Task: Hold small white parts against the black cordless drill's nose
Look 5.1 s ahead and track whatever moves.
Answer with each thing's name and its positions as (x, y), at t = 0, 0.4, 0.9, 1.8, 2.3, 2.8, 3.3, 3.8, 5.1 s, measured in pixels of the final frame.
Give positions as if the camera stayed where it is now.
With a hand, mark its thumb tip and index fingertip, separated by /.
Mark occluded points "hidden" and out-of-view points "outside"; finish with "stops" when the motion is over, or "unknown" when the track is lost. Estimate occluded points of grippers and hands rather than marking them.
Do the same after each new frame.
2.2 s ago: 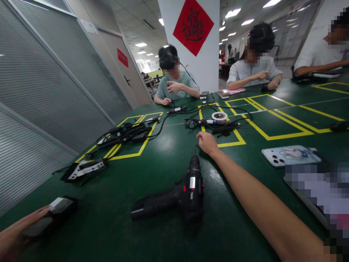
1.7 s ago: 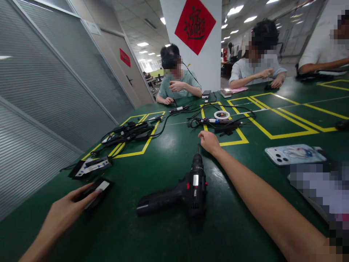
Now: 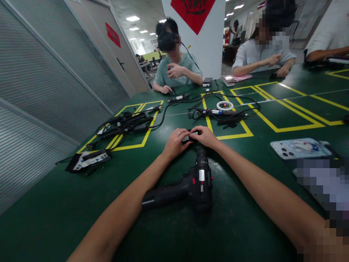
small black box with white label: (189, 137) (190, 137) (191, 137) (190, 137) (191, 136) (195, 132) stops
black cordless drill: (190, 186) (190, 186) (190, 186) (190, 186) (190, 186) (190, 186) (191, 186) (188, 182) (231, 146)
left hand: (191, 143)/(192, 134) (191, 142)/(192, 135) (190, 142)/(194, 134) (189, 142)/(194, 134) (190, 142)/(195, 132) (183, 198)/(193, 165) (184, 198)/(188, 174) (186, 189)/(184, 164) (197, 134)/(195, 126)
right hand: (191, 135)/(191, 134) (191, 138)/(190, 134) (190, 140)/(190, 133) (190, 140)/(191, 134) (189, 137)/(191, 128) (195, 134)/(196, 125) (195, 133)/(196, 124) (213, 119)/(207, 119) (219, 148)/(214, 145)

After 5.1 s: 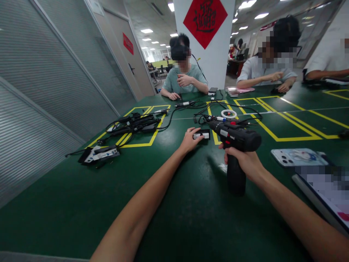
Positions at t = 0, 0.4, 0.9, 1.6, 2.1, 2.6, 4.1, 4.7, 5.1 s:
black cordless drill: (236, 147) (232, 152) (230, 154) stops
left hand: (203, 137)/(201, 129) (196, 134)/(197, 131) (196, 134)/(197, 131) (196, 134)/(197, 131) (197, 138)/(198, 132) stops
right hand: (225, 148)/(220, 145) (220, 153)/(217, 155) (218, 157)/(216, 157) (219, 157)/(217, 157) (218, 158)/(216, 159) (218, 158)/(218, 163) stops

